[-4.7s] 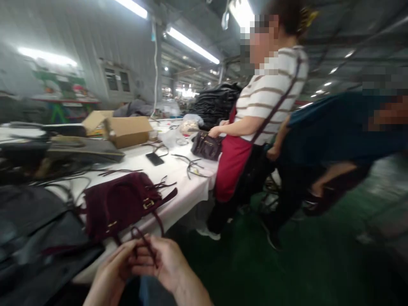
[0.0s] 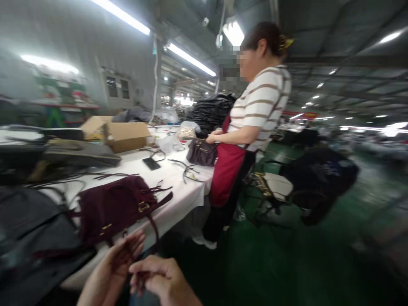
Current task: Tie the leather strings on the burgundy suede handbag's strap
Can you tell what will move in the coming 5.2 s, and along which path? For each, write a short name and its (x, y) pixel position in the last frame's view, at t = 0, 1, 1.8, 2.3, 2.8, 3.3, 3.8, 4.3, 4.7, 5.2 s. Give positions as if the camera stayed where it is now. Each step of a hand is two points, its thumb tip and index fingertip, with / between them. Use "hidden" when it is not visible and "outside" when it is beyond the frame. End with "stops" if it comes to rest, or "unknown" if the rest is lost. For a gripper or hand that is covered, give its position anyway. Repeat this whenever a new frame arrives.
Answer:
burgundy leather string: (133, 253) (108, 260) (98, 248) (97, 248) (102, 245) (102, 246) (103, 243) (101, 249) (101, 251) (103, 256)
left hand: (118, 233)/(125, 235) (105, 254)/(116, 249) (91, 277)/(109, 249) (83, 278)/(102, 250) (96, 259)/(107, 249) (95, 264)/(106, 253) (96, 259)/(105, 253) (92, 265)/(93, 254) (95, 265)/(92, 252) (99, 261)/(101, 276)
right hand: (120, 286)/(109, 287) (115, 260)/(114, 264) (101, 247)/(91, 249) (114, 245)/(103, 252) (109, 239)/(105, 249) (97, 248)/(98, 259) (96, 249)/(105, 247) (96, 254)/(103, 252) (96, 252)/(109, 258) (92, 264)/(105, 272)

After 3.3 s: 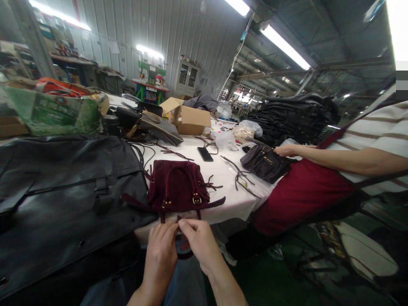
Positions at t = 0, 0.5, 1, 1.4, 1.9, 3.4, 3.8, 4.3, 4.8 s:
burgundy leather string: (179, 219) (179, 216) (177, 220) (177, 222) (178, 228) (172, 235) (173, 239) stops
left hand: (173, 231)/(181, 227) (173, 227)/(180, 226) (170, 229)/(173, 221) (171, 231)/(172, 219) (174, 229)/(172, 242) (172, 243)/(171, 259) (174, 248)/(174, 264) (177, 248)/(174, 265) (168, 257)/(175, 261)
right hand: (178, 220)/(173, 227) (178, 220)/(177, 218) (176, 224)/(176, 222) (177, 223)/(180, 232) (174, 233)/(177, 243) (180, 214)/(172, 223) (179, 215)/(173, 225) (183, 211)/(179, 220) (167, 231)/(170, 228)

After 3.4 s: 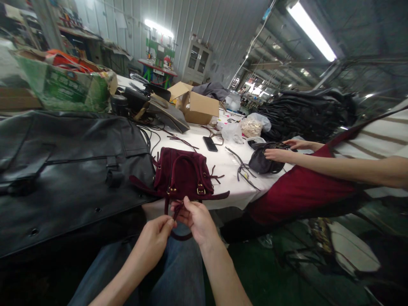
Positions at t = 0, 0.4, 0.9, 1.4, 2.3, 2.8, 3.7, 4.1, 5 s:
burgundy leather string: (177, 212) (177, 216) (179, 216) (176, 215) (179, 215) (177, 216) (176, 217) (177, 220) (177, 222)
left hand: (176, 219)/(175, 232) (178, 223)/(176, 237) (181, 223)/(177, 237) (172, 230)/(178, 235) (178, 225)/(177, 239) (171, 231)/(173, 240) (174, 228)/(167, 241) (176, 228)/(169, 243) (178, 226)/(172, 241)
right hand: (185, 195)/(177, 202) (184, 196)/(178, 205) (188, 193)/(183, 201) (173, 208)/(174, 206) (185, 195)/(179, 205) (184, 201)/(180, 206) (182, 212)/(178, 210) (181, 208)/(179, 210) (179, 213)/(176, 214)

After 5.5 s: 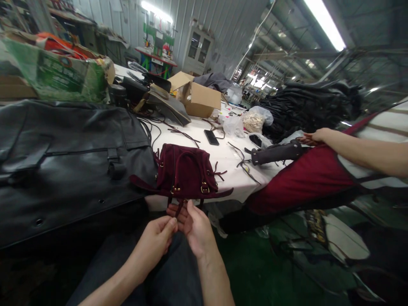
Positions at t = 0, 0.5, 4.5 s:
left hand: (180, 218)/(174, 234) (179, 224)/(177, 239) (185, 222)/(185, 215)
right hand: (188, 201)/(180, 205) (182, 199)/(180, 209) (235, 203)/(228, 204)

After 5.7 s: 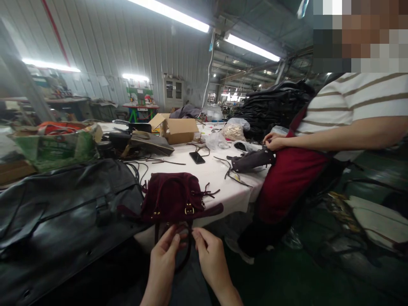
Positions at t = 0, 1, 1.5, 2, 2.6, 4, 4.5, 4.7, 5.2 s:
right hand: (196, 230)/(191, 238) (195, 228)/(190, 227) (194, 229)/(190, 228) (194, 228)/(188, 226) (190, 228)/(185, 228) unknown

